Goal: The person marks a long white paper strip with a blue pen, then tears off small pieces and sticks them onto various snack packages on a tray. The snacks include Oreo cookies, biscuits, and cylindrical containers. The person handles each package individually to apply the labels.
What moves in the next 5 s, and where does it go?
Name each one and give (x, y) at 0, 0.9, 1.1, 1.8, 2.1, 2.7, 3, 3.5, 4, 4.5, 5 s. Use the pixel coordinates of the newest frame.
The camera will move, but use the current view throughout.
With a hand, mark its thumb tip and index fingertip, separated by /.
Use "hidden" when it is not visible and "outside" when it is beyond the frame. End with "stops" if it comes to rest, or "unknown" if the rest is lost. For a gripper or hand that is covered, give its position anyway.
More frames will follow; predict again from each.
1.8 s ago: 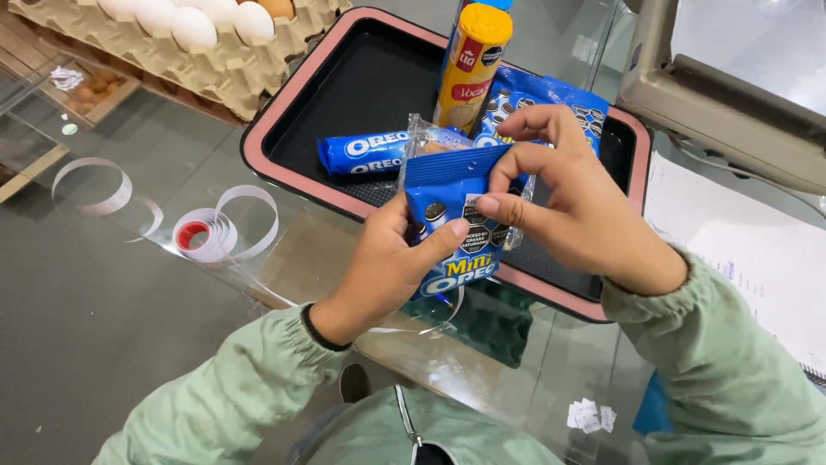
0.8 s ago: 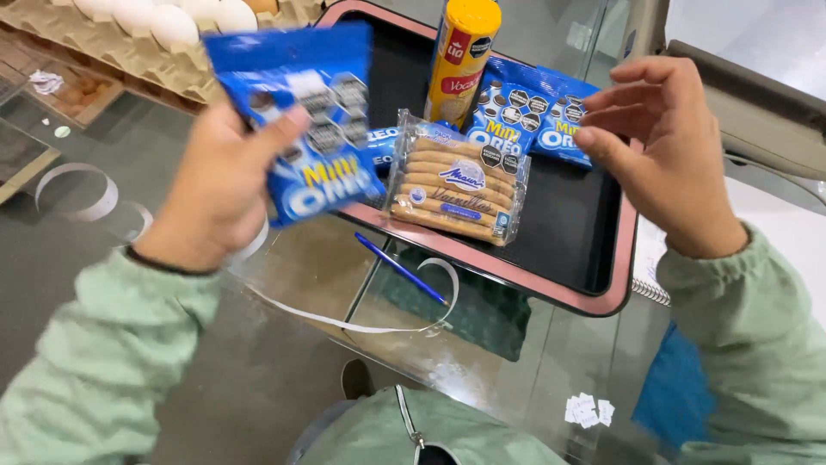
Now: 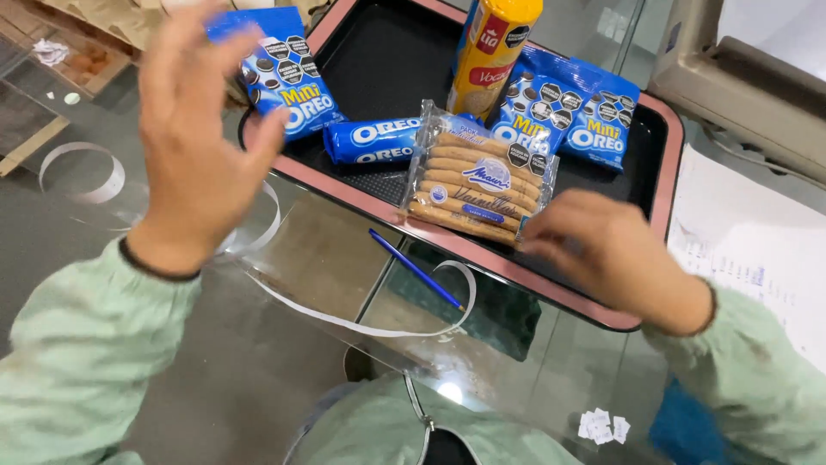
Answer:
blue Mini Oreo bag: (534, 103) (534, 103) (534, 103) (534, 103) (534, 103) (591, 53) (579, 195) (457, 215) (450, 240) (342, 109) (334, 43)
long white label strip with coiled end: (258, 265) (278, 250) (281, 249) (253, 256) (262, 250) (251, 246) (236, 254) stops
left hand: (277, 105)/(253, 36) (381, 339)/(361, 320) (367, 331)/(364, 321) (411, 344)/(409, 353) (409, 343)/(420, 349) (399, 346)/(399, 336) (520, 301)/(455, 142) (411, 204)/(447, 186) (416, 235)/(405, 285) (248, 48)/(308, 61) outside
right hand: (523, 250)/(528, 242) (376, 336)/(359, 335) (379, 334)/(367, 335) (435, 332)/(437, 342) (621, 84)/(664, 57) (653, 25)/outside (671, 101)/(800, 15) (468, 240)/(489, 234) (434, 226)/(522, 176) (534, 184)/(625, 93) (720, 95)/(783, 71)

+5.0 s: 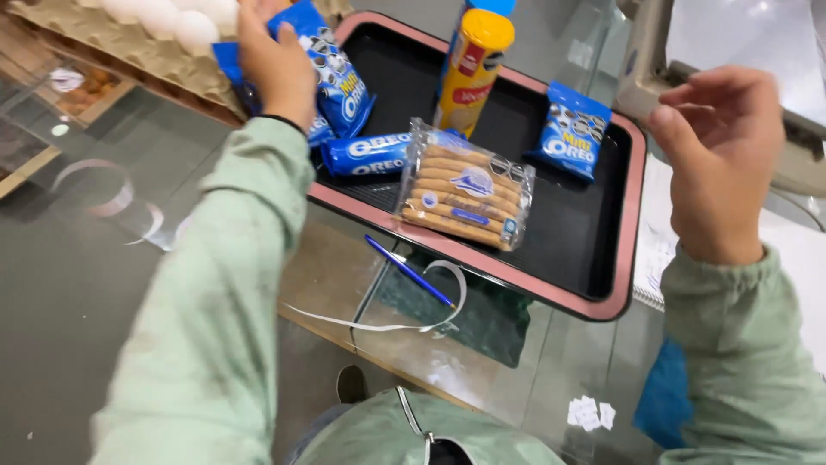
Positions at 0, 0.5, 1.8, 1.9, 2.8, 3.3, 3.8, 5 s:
blue Mini Oreo bag: (572, 130) (572, 130) (572, 130) (572, 130) (572, 130) (569, 126) (546, 120) (396, 277)
long white label strip with coiled end: (374, 325) (374, 325) (273, 264) (274, 261) (238, 261) (242, 263) (205, 258) (205, 258)
left hand: (282, 25)/outside (363, 312)/(360, 292) (369, 338)/(363, 324) (374, 336)/(365, 325) (371, 332)/(387, 327) (346, 335)/(339, 330) (431, 299)/(390, 218) (393, 282)/(421, 237)
right hand: (657, 106)/(702, 86) (405, 358)/(384, 309) (388, 326)/(347, 274) (390, 324)/(346, 276) (402, 323)/(404, 332) (572, 123)/(625, 112) (554, 145)/(659, 86) (401, 269)/(454, 207)

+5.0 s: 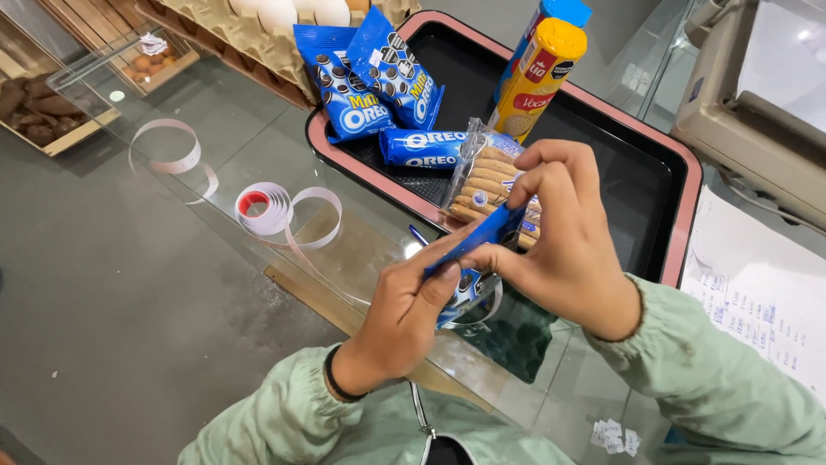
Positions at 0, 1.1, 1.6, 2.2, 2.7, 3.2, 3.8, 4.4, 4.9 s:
blue Mini Oreo bag: (470, 258) (445, 36) (423, 48) stops
clear pack of ladyfinger biscuits: (490, 183) (490, 183) (490, 183) (490, 183) (490, 183) (490, 183) (510, 192) (521, 187) (535, 169)
long white label strip with coiled end: (297, 235) (297, 235) (297, 235) (300, 249) (327, 231) (305, 220) (320, 210) stops
left hand: (455, 267)/(482, 229) (428, 8)/outside (382, 190)/(391, 156) (405, 344)/(378, 304) (387, 302)/(388, 294) (409, 319)/(418, 319) (501, 163)/(465, 149) (511, 170)/(486, 141) (510, 158)/(503, 111)
right hand: (462, 257)/(524, 203) (668, 332)/(736, 267) (531, 334)/(528, 295) (401, 323)/(402, 315) (405, 310)/(395, 303) (428, 323)/(428, 333) (521, 170)/(525, 175) (517, 175)/(540, 175) (551, 170)/(624, 96)

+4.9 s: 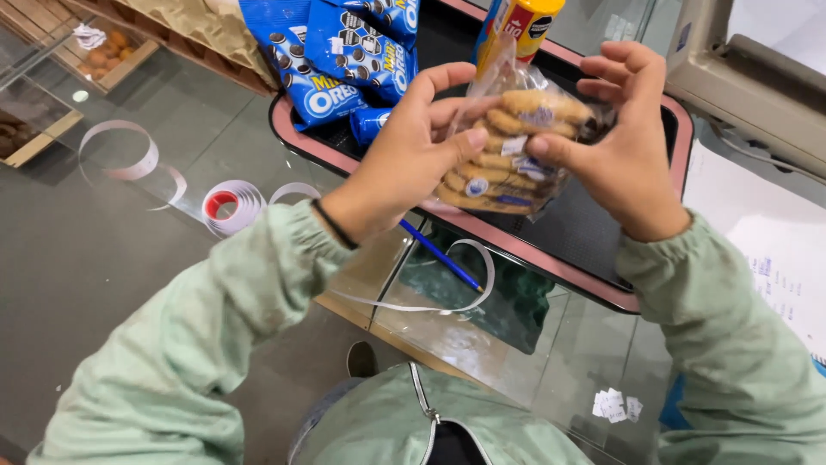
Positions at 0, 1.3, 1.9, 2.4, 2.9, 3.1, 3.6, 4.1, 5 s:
clear pack of ladyfinger biscuits: (514, 145) (410, 31) stops
yellow biscuit tube: (516, 31) (516, 31) (516, 31) (516, 31) (516, 31) (516, 31) (516, 45) (516, 54) (597, 41)
long white label strip with coiled end: (265, 213) (265, 213) (280, 237) (289, 235) (275, 229) (410, 316) stops
right hand: (531, 143)/(606, 53) (473, 295)/(465, 254) (377, 307)/(375, 309) (413, 306)/(388, 291) (445, 291)/(444, 301) (509, 175)/(512, 179) (537, 68)/(552, 64) (523, 57)/(578, 52) (597, 35)/outside

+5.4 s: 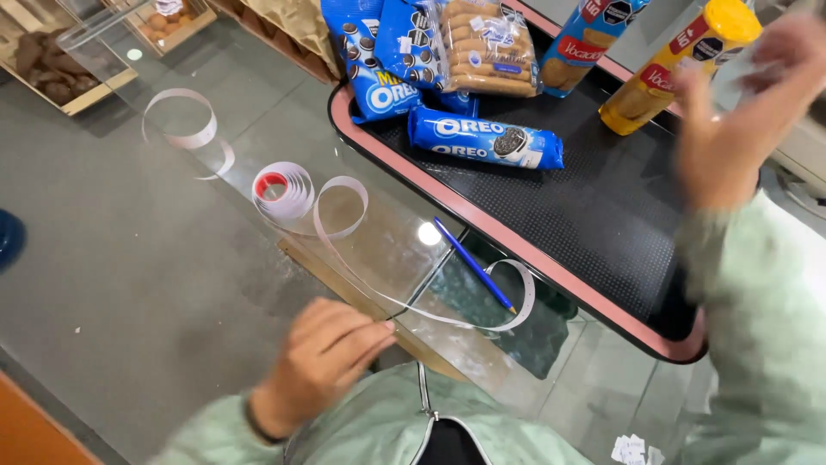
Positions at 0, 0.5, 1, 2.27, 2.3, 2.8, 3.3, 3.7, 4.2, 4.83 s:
blue biscuit tube: (585, 41) (585, 41) (585, 41) (585, 41) (585, 41) (606, 76) (615, 110) (621, 111) (723, 135) (728, 103)
long white label strip with coiled end: (329, 245) (339, 238) (350, 235) (449, 312) stops
left hand: (385, 327)/(386, 327) (412, 330)/(400, 302) (401, 316)/(407, 313) (624, 122)/(705, 51) (629, 89)/(707, 14) (660, 34)/outside (676, 74)/(673, 29) (674, 79)/(679, 35) (618, 118)/(680, 21) (292, 286)/(299, 238)
right hand: (658, 85)/(733, 52) (414, 321)/(422, 321) (426, 320)/(409, 325) (634, 184)/(633, 192) (640, 180)/(640, 188) (662, 126)/(668, 133) (636, 104)/(659, 120) (646, 109)/(697, 85) (683, 142)/(756, 102) (733, 109)/outside

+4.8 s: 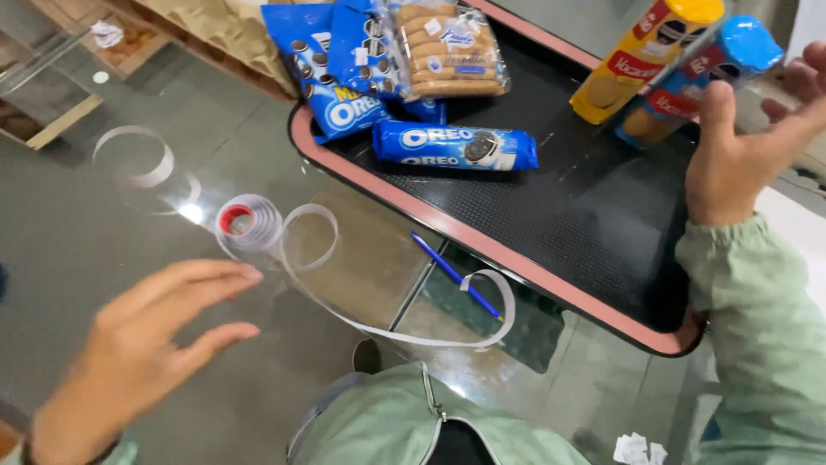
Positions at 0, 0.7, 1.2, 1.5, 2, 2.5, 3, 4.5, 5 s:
blue Oreo roll pack: (454, 146) (454, 146) (454, 146) (454, 146) (454, 146) (454, 146) (481, 164) (493, 174) (496, 175)
long white label strip with coiled end: (297, 271) (296, 269) (276, 265) (278, 280) (299, 251) (350, 321) stops
left hand: (257, 330)/(258, 280) (383, 347)/(363, 331) (343, 319)/(344, 305) (404, 364)/(410, 356) (456, 357)/(443, 342) (434, 169)/(443, 124) (457, 185)/(467, 142) (471, 189)/(485, 146) (470, 189)/(486, 146)
right hand: (698, 95)/(796, 62) (387, 338)/(374, 337) (417, 325)/(397, 291) (424, 332)/(421, 345) (465, 323)/(469, 337) (520, 244)/(528, 250) (503, 184)/(520, 181) (489, 169)/(496, 150) (488, 172)/(495, 154)

